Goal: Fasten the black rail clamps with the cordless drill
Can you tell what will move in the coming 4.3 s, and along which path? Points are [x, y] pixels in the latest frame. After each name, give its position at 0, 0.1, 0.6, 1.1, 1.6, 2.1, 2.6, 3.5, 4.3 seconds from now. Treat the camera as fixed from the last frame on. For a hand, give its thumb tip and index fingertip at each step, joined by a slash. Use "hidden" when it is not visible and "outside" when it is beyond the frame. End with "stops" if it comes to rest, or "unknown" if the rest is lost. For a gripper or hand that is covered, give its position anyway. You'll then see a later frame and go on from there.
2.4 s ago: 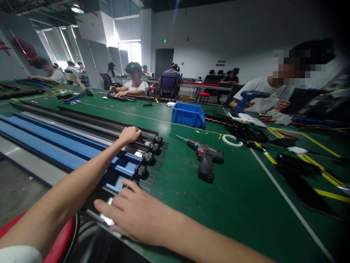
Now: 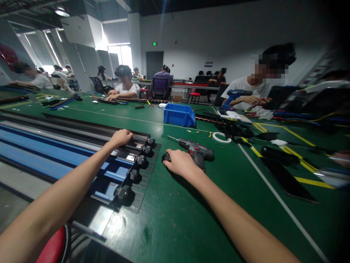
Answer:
black plastic rail clamp with knob: [167, 158] [166, 158] [167, 157] [178, 142] [218, 132] [211, 140] [211, 141] [219, 127] [180, 149]
right hand: [166, 161]/[169, 157] [165, 161]/[169, 157] [162, 160]/[169, 155] [171, 139]/[177, 135] [212, 132]/[221, 126] [205, 142]/[212, 133] [205, 144]/[212, 135] [220, 119]/[218, 121] [176, 154]/[174, 147]

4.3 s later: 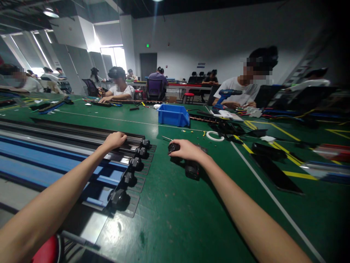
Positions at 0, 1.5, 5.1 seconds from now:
left hand: [126, 136]/[123, 142] [126, 136]/[123, 142] [116, 127]/[115, 129]
right hand: [171, 154]/[169, 147] [171, 153]/[168, 142] [148, 132]/[150, 135]

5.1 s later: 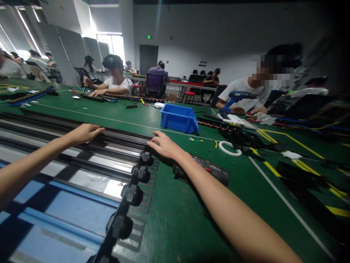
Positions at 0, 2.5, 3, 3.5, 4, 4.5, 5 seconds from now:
left hand: [106, 132]/[105, 133] [99, 130]/[94, 136] unknown

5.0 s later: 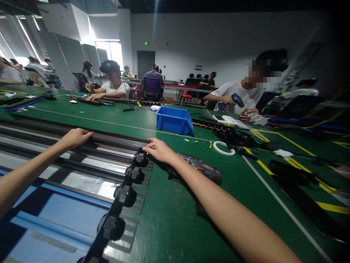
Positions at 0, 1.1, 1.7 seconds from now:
right hand: [144, 148]/[144, 151] [143, 148]/[144, 151] [142, 138]/[138, 138]

